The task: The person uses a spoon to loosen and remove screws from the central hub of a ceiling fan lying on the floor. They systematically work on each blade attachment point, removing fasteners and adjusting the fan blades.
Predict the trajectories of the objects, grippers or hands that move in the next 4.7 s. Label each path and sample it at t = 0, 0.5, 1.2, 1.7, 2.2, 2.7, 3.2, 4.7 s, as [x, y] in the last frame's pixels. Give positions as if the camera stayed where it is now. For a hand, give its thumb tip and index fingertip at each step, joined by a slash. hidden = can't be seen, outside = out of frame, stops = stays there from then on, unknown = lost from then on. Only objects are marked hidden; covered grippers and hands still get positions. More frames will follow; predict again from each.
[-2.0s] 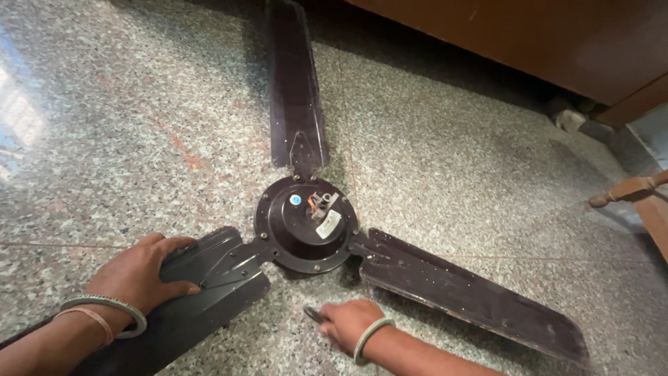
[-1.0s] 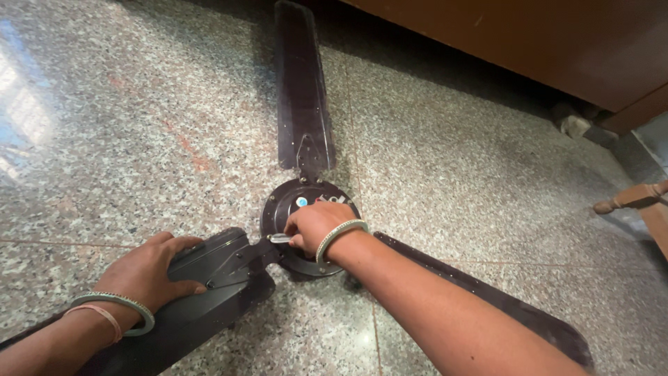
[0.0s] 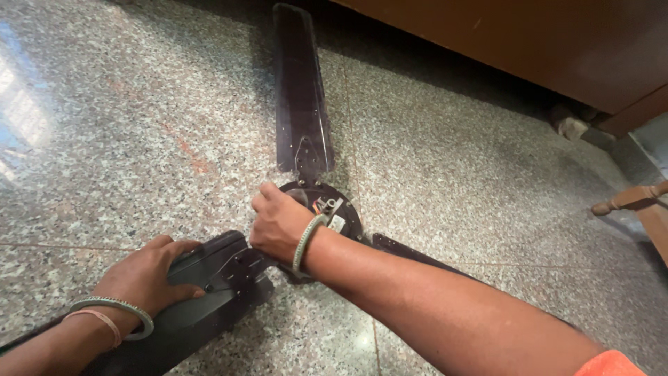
metal spoon: [282, 238] [285, 237] [307, 227] [303, 228] [297, 228] [288, 231] [298, 231] [278, 236]
right hand: [265, 237]/[278, 234] [297, 239]/[297, 229] [323, 235]/[305, 223] [319, 230]/[314, 223] [311, 227]/[307, 227] [309, 214]/[297, 219] [320, 232]/[310, 225] [297, 226]/[299, 226]

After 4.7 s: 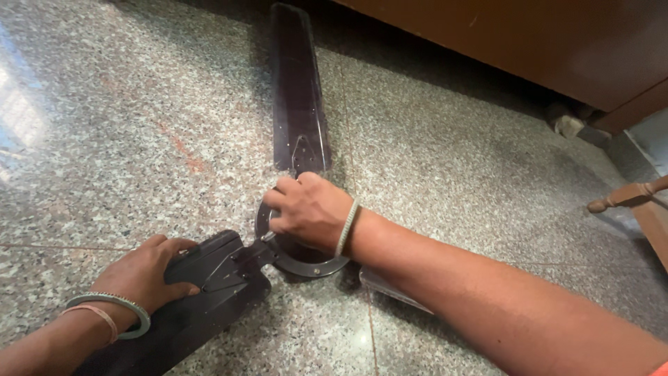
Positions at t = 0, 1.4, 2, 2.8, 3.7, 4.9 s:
metal spoon: [271, 234] [330, 304] [341, 309] stops
dark brown fan blade: [169, 315] [173, 316] [192, 314] [201, 299] [201, 299] [231, 308]
left hand: [195, 294]/[193, 249] [195, 292]/[187, 251] [251, 256]/[253, 233] [264, 243]/[261, 238] [264, 246]/[265, 238] [271, 266]/[258, 217]
right hand: [291, 224]/[293, 225] [327, 323]/[337, 306] [315, 260]/[316, 255] [312, 259]/[314, 253] [316, 229]/[327, 204] [321, 241]/[345, 210]

